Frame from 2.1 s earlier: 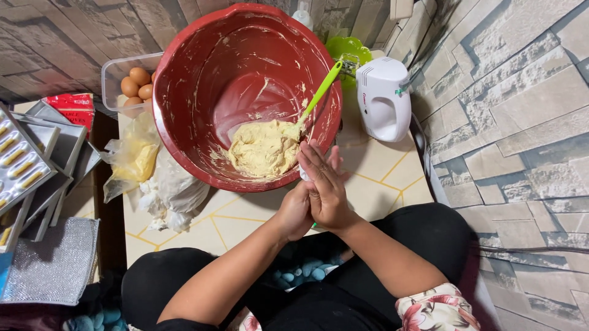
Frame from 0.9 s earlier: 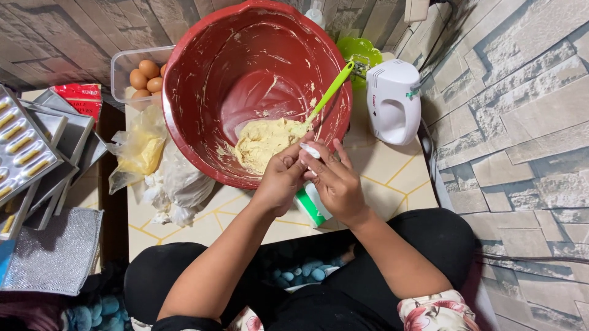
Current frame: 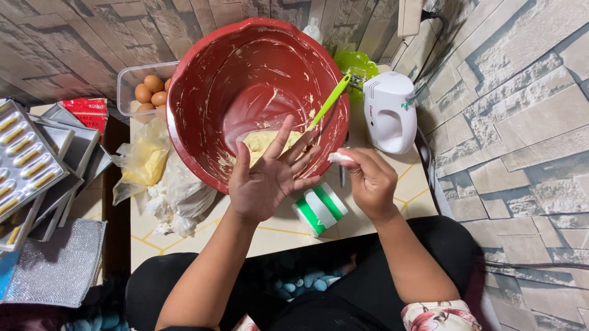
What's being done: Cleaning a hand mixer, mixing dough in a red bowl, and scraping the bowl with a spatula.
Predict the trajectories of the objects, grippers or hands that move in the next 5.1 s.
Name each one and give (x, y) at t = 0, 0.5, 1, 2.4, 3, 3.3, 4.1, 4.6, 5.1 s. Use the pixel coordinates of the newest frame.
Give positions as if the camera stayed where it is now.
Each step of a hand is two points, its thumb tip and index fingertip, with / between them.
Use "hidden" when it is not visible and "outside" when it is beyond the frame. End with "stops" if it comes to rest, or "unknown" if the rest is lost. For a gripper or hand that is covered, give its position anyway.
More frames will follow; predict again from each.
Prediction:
small crumpled white tissue: (340, 158) hidden hidden (331, 140) (300, 175) (301, 178) (305, 187) (324, 172) (303, 177)
left hand: (237, 144)/(292, 119) (252, 153)/(304, 131) (319, 190)/(330, 174) (304, 169)/(314, 134) (302, 164)/(305, 141) (303, 163)/(325, 148) (299, 157)/(326, 145) (322, 173)/(326, 150) (309, 161)/(301, 167)
right hand: (340, 163)/(335, 153) (326, 162)/(317, 156) (324, 173)/(306, 167) (347, 152)/(333, 145) (306, 179)/(304, 161) (292, 202)/(287, 159) (295, 193)/(302, 175) (329, 160)/(326, 158) (303, 185)/(300, 160)

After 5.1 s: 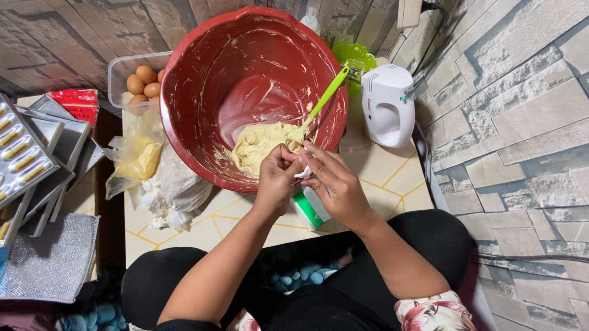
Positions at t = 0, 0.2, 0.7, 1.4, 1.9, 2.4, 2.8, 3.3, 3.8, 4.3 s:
small crumpled white tissue: (304, 171) (315, 169) (318, 172) (303, 193) (361, 161) (365, 172) stops
green and white tissue pack: (312, 209) (312, 209) (312, 209) (312, 209) (312, 209) (312, 209) (327, 204) (323, 211) (328, 210) (330, 210)
flat white tissue sheets: hidden hidden hidden hidden hidden hidden hidden hidden (380, 188) (400, 171)
left hand: (307, 155)/(299, 161) (313, 156)/(312, 164) (296, 156)/(317, 152) (274, 144)/(314, 139) (255, 129)/(269, 141) (331, 199)/(335, 185) (323, 234)/(333, 193) (310, 192)/(314, 190) (328, 213)/(320, 179) (319, 230)/(315, 184)
right hand: (302, 179)/(299, 154) (311, 170)/(305, 152) (320, 158)/(305, 155) (312, 182)/(293, 173) (369, 171)/(366, 163) (369, 151)/(365, 157) (365, 155)/(355, 157) (326, 220)/(319, 183) (362, 174)/(358, 170) (377, 161)/(377, 162)

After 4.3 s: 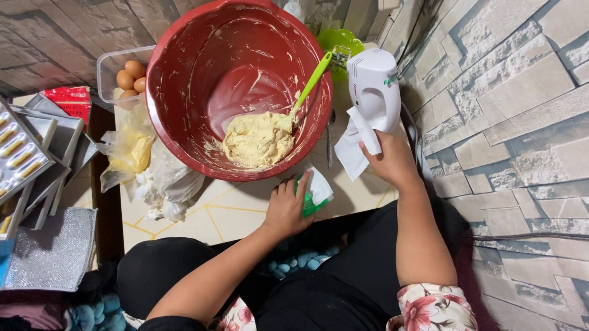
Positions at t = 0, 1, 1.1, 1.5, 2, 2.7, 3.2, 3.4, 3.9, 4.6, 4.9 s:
green and white tissue pack: (315, 194) (309, 194) (311, 194) (315, 200) (282, 218) (62, 255) (46, 258) stops
flat white tissue sheets: (356, 145) (314, 165) (324, 155) (381, 172) (381, 168) (353, 157) stops
lime green spatula: (309, 86) (309, 86) (309, 86) (309, 86) (309, 86) (309, 86) (309, 86) (309, 86) (301, 85) (252, 86) (235, 117)
left hand: (311, 216)/(305, 171) (315, 215)/(292, 171) (315, 217)/(293, 171) (311, 225)/(302, 175) (279, 248)/(276, 189) (78, 251)/(28, 267) (75, 180)/(35, 164) (106, 119)/(83, 101) (132, 113)/(121, 101) (186, 105)/(198, 106) (230, 123)/(248, 132)
right hand: (363, 146)/(364, 147) (321, 180)/(324, 187) (336, 167)/(337, 175) (407, 154)/(409, 164) (401, 160)/(417, 159) (352, 174)/(355, 165) (382, 126)/(354, 111) (344, 88)/(342, 70) (312, 62)/(310, 54) (243, 62)/(237, 56) (202, 169)/(199, 164)

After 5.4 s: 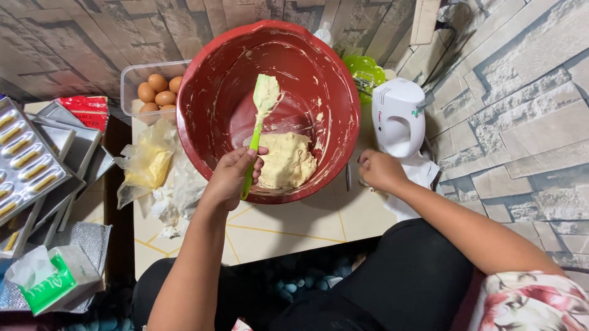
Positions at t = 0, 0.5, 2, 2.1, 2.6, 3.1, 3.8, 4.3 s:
lime green spatula: (257, 131) (253, 123) (279, 139) (282, 140) (282, 144) (292, 154) stops
metal spoon: (348, 176) (349, 179) (297, 132) (300, 129) (306, 117) (317, 117) (318, 126) (321, 131)
left hand: (254, 150)/(265, 151) (249, 147)/(263, 146) (272, 170)/(281, 172) (273, 172)/(282, 175) (272, 174)/(281, 178) (275, 186)/(277, 189) (275, 190)/(275, 190) (273, 188)/(275, 185)
right hand: (360, 168)/(363, 166) (353, 173)/(358, 171) (321, 162)/(310, 145) (322, 159)/(312, 143) (326, 148)/(318, 132) (334, 138)/(326, 127) (337, 144)/(328, 134) (342, 144)/(333, 137)

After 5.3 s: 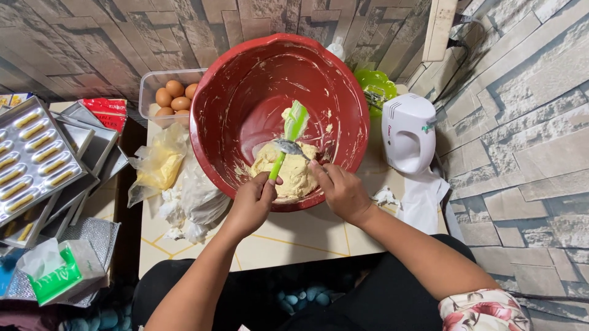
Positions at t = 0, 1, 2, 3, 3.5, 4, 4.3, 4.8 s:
lime green spatula: (284, 147) (284, 147) (282, 147) (276, 144) (274, 140) (271, 140) (275, 143) (283, 144)
metal spoon: (300, 154) (305, 143) (304, 135) (313, 127) (305, 142) (307, 139) (295, 154) (328, 113)
left hand: (269, 182)/(280, 185) (266, 183)/(278, 186) (268, 182)/(280, 186) (264, 180)/(275, 182) (263, 178)/(275, 179) (260, 175)/(271, 176) (263, 178)/(275, 179) (268, 182)/(280, 185)
right hand: (323, 177)/(315, 167) (333, 169)/(321, 155) (327, 167)/(317, 151) (332, 162)/(323, 146) (329, 178)/(316, 158) (330, 171)/(321, 154) (318, 182)/(308, 169) (346, 152)/(338, 135)

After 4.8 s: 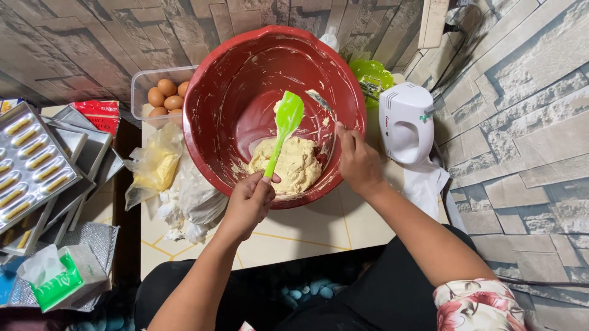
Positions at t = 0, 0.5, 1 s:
lime green spatula: (280, 140) (287, 141) (290, 148)
metal spoon: (325, 107) (325, 120) (308, 127)
right hand: (344, 146)/(336, 128) (340, 147)/(332, 132) (332, 155)/(322, 139)

